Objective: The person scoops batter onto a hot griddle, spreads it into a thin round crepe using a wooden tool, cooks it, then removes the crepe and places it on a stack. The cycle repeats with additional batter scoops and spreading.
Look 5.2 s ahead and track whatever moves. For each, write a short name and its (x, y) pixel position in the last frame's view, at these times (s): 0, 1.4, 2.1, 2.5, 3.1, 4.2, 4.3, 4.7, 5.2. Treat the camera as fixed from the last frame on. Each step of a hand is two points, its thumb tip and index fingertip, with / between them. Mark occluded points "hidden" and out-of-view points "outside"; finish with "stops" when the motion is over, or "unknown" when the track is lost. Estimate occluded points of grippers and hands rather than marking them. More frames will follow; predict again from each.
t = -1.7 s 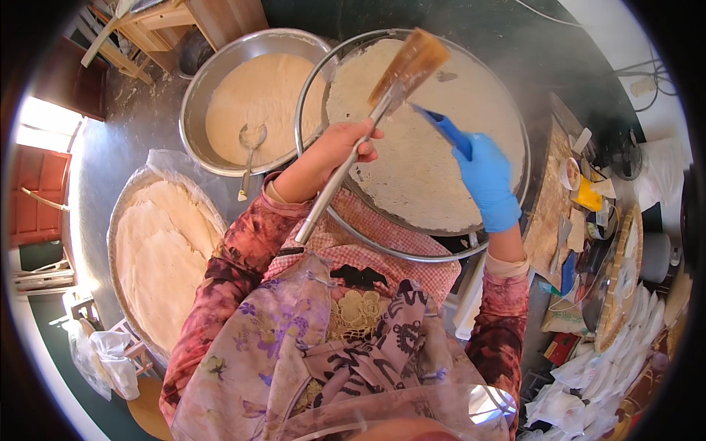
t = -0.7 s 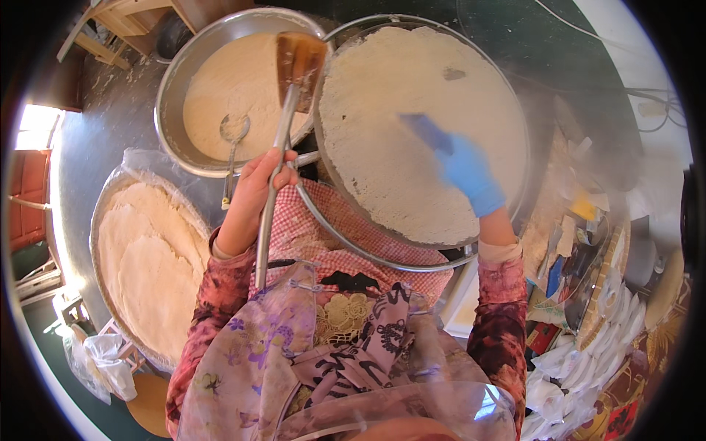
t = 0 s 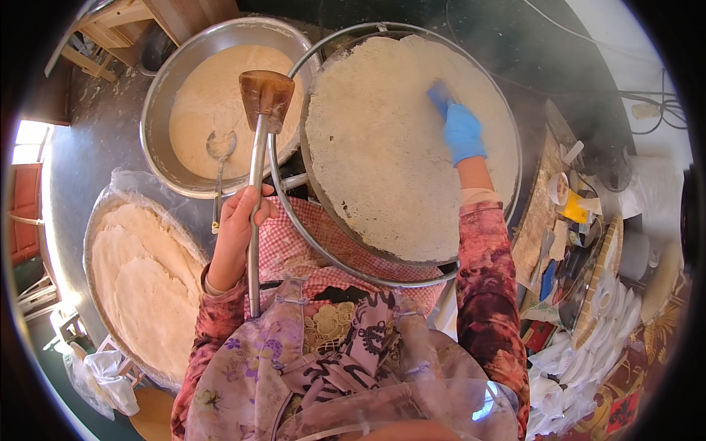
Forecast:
wooden batter spreader with metal handle: (261, 130) (253, 137) (249, 143) (254, 144) (296, 146) (307, 151) (306, 152) (316, 156) (311, 162)
blue plastic scraper: (441, 99) (417, 97) (439, 92) (458, 131) (425, 185) (458, 209) (494, 198) (485, 205) (493, 213)
left hand: (250, 185)/(272, 192) (244, 196)/(264, 200) (242, 203)/(263, 206) (245, 204)/(266, 208) (276, 206)/(297, 211) (286, 212)/(306, 217) (285, 212)/(306, 217) (294, 215)/(312, 221) (290, 222)/(311, 227)
right hand: (452, 112)/(450, 110) (423, 117)/(422, 107) (451, 102)/(432, 85) (484, 146)/(472, 135) (448, 204)/(440, 183) (470, 223)/(466, 212) (496, 216)/(495, 204) (495, 222)/(493, 210) (498, 230)/(494, 216)

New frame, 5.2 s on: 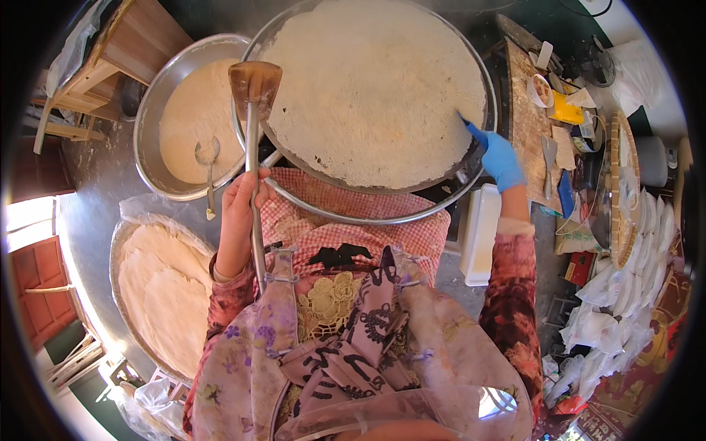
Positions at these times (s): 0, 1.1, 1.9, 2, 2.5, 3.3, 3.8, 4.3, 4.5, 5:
wooden batter spreader with metal handle: (253, 117) (247, 121) (263, 114) (264, 117) (264, 118) (258, 124) (256, 124) (266, 123) (262, 123) (247, 128)
blue plastic scraper: (474, 130) (338, 186) (434, 156) (426, 154) (387, 158) (442, 126) (480, 139) (420, 150) (400, 166) (353, 156)
left hand: (249, 172)/(271, 173) (242, 181)/(263, 181) (255, 175)/(277, 178) (255, 176)/(278, 179) (255, 178)/(278, 180) (252, 180)/(272, 182) (249, 179)/(270, 182) (256, 180)/(277, 182) (253, 181)/(274, 182) (242, 185)/(263, 186)
right hand: (486, 145)/(477, 133) (368, 198)/(355, 178) (448, 176)/(440, 156) (438, 170)/(430, 148) (403, 166)/(391, 149) (449, 126)/(464, 118) (483, 138)/(493, 137) (423, 158)/(422, 149) (422, 173)/(415, 160) (359, 163)/(353, 151)

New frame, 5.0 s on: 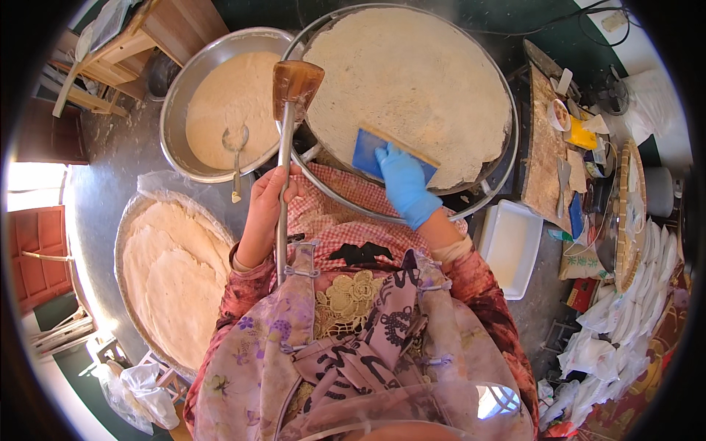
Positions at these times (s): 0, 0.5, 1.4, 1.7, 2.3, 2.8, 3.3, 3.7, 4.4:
wooden batter spreader with metal handle: (289, 115) (327, 88) (527, 188) (501, 256) stops
blue plastic scraper: (384, 158) (460, 169) (476, 256) (482, 274) (501, 264) (468, 234) hidden hidden (459, 226)
left hand: (281, 167)/(301, 171) (319, 135)/(334, 135) (494, 191)/(497, 196) (437, 137)/(466, 150) (294, 227)/(277, 202) (307, 231)/(272, 203) (292, 296)/(276, 266) (290, 280)/(269, 266) (274, 208)/(260, 183)
right hand: (389, 165)/(384, 153) (462, 187)/(459, 177) (479, 270)/(475, 258) (487, 280)/(480, 272) (507, 268)/(500, 265) (472, 240)/(463, 232) unknown

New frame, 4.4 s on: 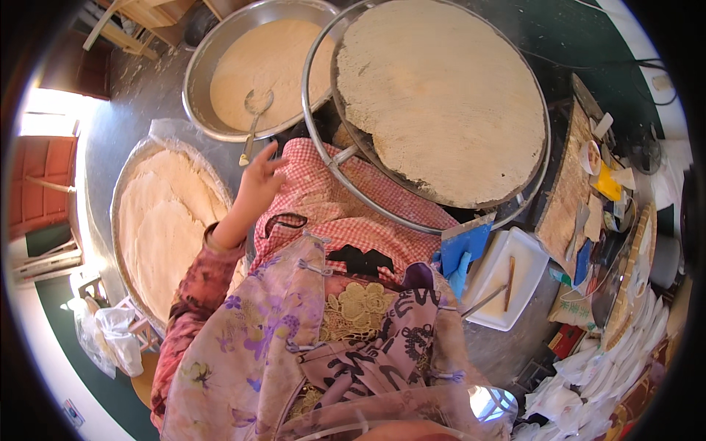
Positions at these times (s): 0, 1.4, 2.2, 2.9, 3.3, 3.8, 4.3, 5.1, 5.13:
blue plastic scraper: (466, 243) (465, 239) (470, 242) (457, 244) (421, 221) (482, 185) (402, 199) (356, 155) (354, 153)
left hand: (282, 180)/(273, 151) (349, 158)/(347, 161) (323, 141)/(336, 149) (325, 138)/(332, 146) (335, 148)/(341, 154) (354, 171)/(358, 177) (320, 118)/(326, 124) (322, 121)/(330, 128) (325, 124)/(332, 132)
right hand: (464, 255)/(453, 245) (452, 252)/(454, 241) (456, 255)/(456, 246) (447, 253)/(455, 238) (432, 225)/(429, 213) (481, 196)/(487, 185) (428, 221)/(432, 198) (377, 174)/(377, 160) (376, 172)/(376, 158)

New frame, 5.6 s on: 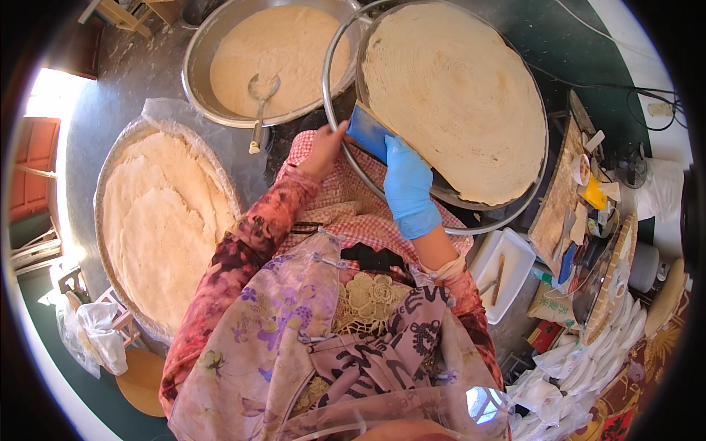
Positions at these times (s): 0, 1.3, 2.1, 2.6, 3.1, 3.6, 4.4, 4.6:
blue plastic scraper: (371, 132) (375, 82) (384, 66) (406, 59) (434, 54) (473, 57) (438, 145) (445, 161)
thin round crepe: (456, 99) (466, 92) (474, 87) (481, 86) (502, 91) (519, 93) (467, 70) (460, 70)
round rotating griddle with metal ring: (448, 108) (447, 105) (450, 105) (451, 104) (450, 104) (448, 100) (483, 104) (483, 104)
left hand: (347, 132)/(351, 141) (375, 174)/(378, 185) (347, 129)/(352, 136) (354, 136)/(357, 145) (394, 207)/(393, 215) (380, 197)/(383, 202) (382, 100)/(387, 67) (418, 124)/(429, 114)
right hand: (392, 151)/(393, 145) (399, 101)/(394, 88) (405, 78)/(406, 79) (425, 75)/(425, 75) (448, 72)/(449, 73) (482, 74)/(484, 72) (455, 164)/(459, 142) (459, 183)/(463, 160)

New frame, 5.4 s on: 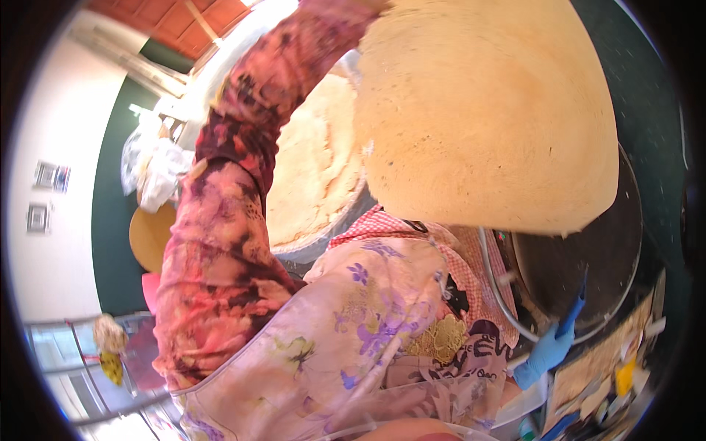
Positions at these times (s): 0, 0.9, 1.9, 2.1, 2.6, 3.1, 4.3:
blue plastic scraper: (574, 309) (608, 224) (517, 226) (528, 175) (655, 235) (563, 418) (564, 398)
thin round crepe: (485, 116) (244, 141) (277, 123) stops
metal ladle: (440, 114) (440, 114) (440, 114) (440, 114) (442, 114) (452, 118) (459, 88)
left hand: outside (243, 192)/(245, 193) (286, 162)/(273, 157) (372, 145)/(368, 134) (400, 144)/(399, 144) (411, 138)/(410, 142) (436, 130)/(431, 126)
right hand: (559, 324)/(572, 314) (604, 263)/(619, 248) (523, 261)/(532, 244) (534, 208)/(534, 194) (644, 251)/(644, 251) (566, 408)/(561, 410) (508, 349)/(504, 350)

